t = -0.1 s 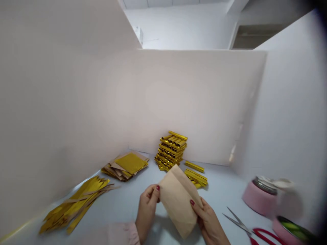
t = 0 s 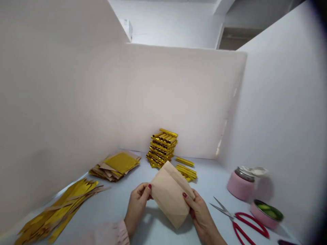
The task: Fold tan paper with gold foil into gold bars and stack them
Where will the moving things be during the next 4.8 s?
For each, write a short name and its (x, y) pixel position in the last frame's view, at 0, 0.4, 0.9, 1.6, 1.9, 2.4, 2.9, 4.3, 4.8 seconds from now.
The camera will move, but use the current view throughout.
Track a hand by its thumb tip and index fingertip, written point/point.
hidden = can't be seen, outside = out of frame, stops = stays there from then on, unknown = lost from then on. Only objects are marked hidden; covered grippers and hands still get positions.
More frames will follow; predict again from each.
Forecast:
tan paper sheet with gold foil backing: (172, 194) (177, 197) (168, 214) (172, 212) (170, 213) (167, 208) stops
left hand: (154, 183)/(155, 192) (159, 194)/(158, 200) (158, 195)/(161, 199) (156, 227)/(163, 211) (159, 240)/(168, 231) (165, 239)/(168, 230) (158, 232)/(159, 242) outside/(167, 235) outside/(159, 229)
right hand: (184, 192)/(183, 188) (191, 191)/(192, 187) (183, 200)/(179, 193) (182, 194)/(179, 198) (184, 196)/(184, 191) (177, 238)/(174, 243) (178, 235)/(181, 243) outside/(173, 231) outside/(180, 225)

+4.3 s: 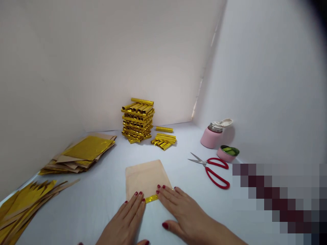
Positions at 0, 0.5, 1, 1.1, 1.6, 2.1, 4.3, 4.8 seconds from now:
tan paper sheet with gold foil backing: (147, 182) (147, 183) (148, 182) (148, 182) (148, 182) (145, 171) (137, 174) (140, 172)
left hand: (145, 236)/(150, 203) (136, 233)/(141, 203) (135, 232)/(139, 203) (140, 223)/(144, 198) (157, 231)/(161, 198) (151, 208)/(153, 186) (154, 195)/(154, 186) (153, 199)/(153, 183)
right hand: (165, 227)/(156, 195) (170, 222)/(163, 189) (177, 207)/(168, 185) (176, 207)/(167, 185) (173, 231)/(161, 203) (168, 195)/(159, 185) unknown

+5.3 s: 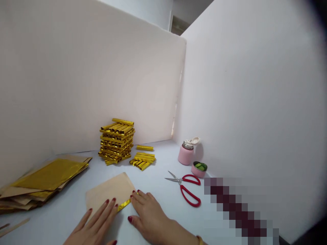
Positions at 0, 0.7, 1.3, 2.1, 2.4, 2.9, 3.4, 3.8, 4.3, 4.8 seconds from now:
red-handled scissors: (181, 181) (181, 181) (170, 185) (153, 198) (154, 197) (153, 196) (153, 197) (156, 196) (152, 196) (151, 198)
right hand: (129, 218)/(129, 197) (169, 194)/(166, 187) (173, 194)/(166, 182) (161, 202)/(152, 198) (162, 202)/(153, 197) (162, 201)/(151, 196) (161, 201)/(152, 197) (164, 200)/(155, 196) (159, 201)/(150, 197) (159, 204)/(150, 199)

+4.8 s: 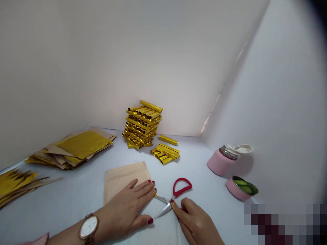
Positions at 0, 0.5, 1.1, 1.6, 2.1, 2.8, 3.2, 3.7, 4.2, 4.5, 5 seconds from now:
red-handled scissors: (172, 201) (170, 202) (170, 202) (168, 202) (166, 203) (166, 205) (160, 203) (160, 205) (161, 206) (157, 205) (156, 208)
right hand: (182, 213)/(170, 202) (179, 214)/(168, 202) (180, 214)/(168, 202) (179, 216)/(166, 203) (175, 217)/(164, 204) (176, 217)/(163, 205) (172, 216)/(159, 204) (170, 218)/(158, 206) (174, 218)/(160, 208) (169, 217)/(157, 207) (169, 220)/(155, 210)

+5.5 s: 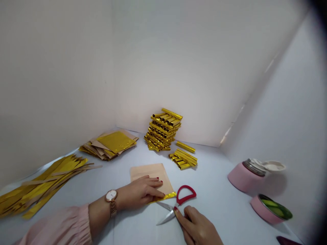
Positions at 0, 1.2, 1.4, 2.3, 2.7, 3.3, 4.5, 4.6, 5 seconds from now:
red-handled scissors: (175, 208) (171, 208) (168, 207) (167, 208) (168, 210) (164, 213) (161, 212) stops
left hand: (158, 198)/(167, 200) (151, 198)/(163, 200) (150, 197)/(162, 201) (147, 202)/(159, 203) (147, 202)/(159, 203) (147, 202)/(159, 203) (136, 211)/(154, 203) (136, 210)/(153, 206) (136, 205)/(153, 206)
right hand: (188, 222)/(174, 210) (183, 220)/(170, 209) (181, 221)/(168, 209) (181, 221)/(167, 209) (181, 224)/(167, 213) (175, 222)/(163, 215) (174, 223)/(160, 215) (173, 223)/(160, 214) (172, 222)/(159, 212)

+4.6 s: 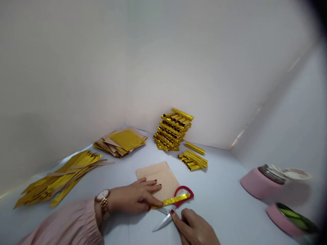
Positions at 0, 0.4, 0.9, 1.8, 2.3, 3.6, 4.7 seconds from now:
red-handled scissors: (172, 212) (171, 210) (171, 211) (170, 213) (167, 213) hidden (249, 219)
left hand: (149, 207)/(166, 205) (149, 203)/(165, 205) (147, 203)/(164, 205) (155, 204)/(164, 207) (155, 204)/(164, 206) (149, 197)/(165, 195) unknown

